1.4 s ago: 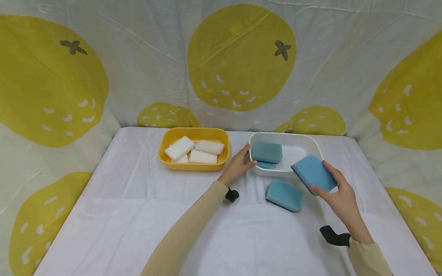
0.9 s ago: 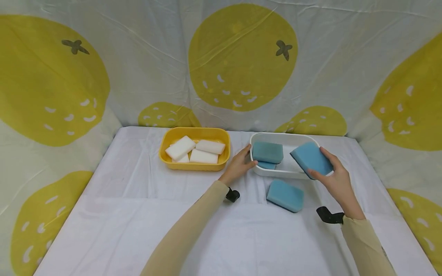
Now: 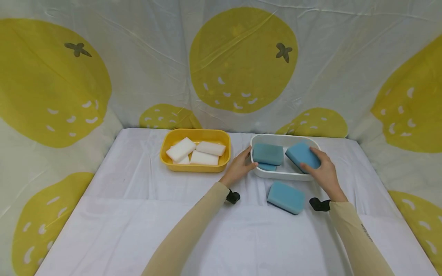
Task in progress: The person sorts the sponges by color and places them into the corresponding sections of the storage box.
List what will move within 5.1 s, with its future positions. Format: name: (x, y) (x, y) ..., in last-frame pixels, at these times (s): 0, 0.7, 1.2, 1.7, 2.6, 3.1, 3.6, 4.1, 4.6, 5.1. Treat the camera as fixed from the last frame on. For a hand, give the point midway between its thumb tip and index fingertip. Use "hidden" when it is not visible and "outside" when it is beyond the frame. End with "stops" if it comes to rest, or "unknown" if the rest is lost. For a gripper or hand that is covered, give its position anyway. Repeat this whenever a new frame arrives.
blue sponge: (303, 157) (299, 161) (298, 161) (291, 163) stops
right hand: (313, 155) (308, 156) (311, 155) (316, 154) (321, 162) (322, 177) (314, 191) (305, 199) (300, 199) (300, 199)

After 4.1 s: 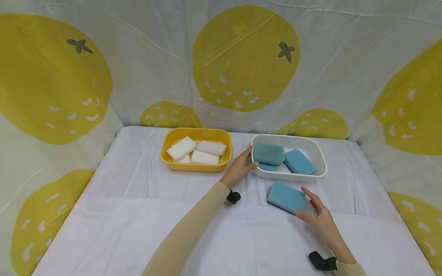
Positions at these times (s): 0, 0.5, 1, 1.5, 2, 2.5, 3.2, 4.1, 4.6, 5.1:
blue sponge: (287, 198) (287, 198) (286, 197) (292, 185) (302, 169) (303, 163) (306, 156) (305, 157) (303, 160) (302, 161)
right hand: (305, 199) (300, 200) (300, 199) (307, 188) (317, 173) (318, 165) (322, 157) stops

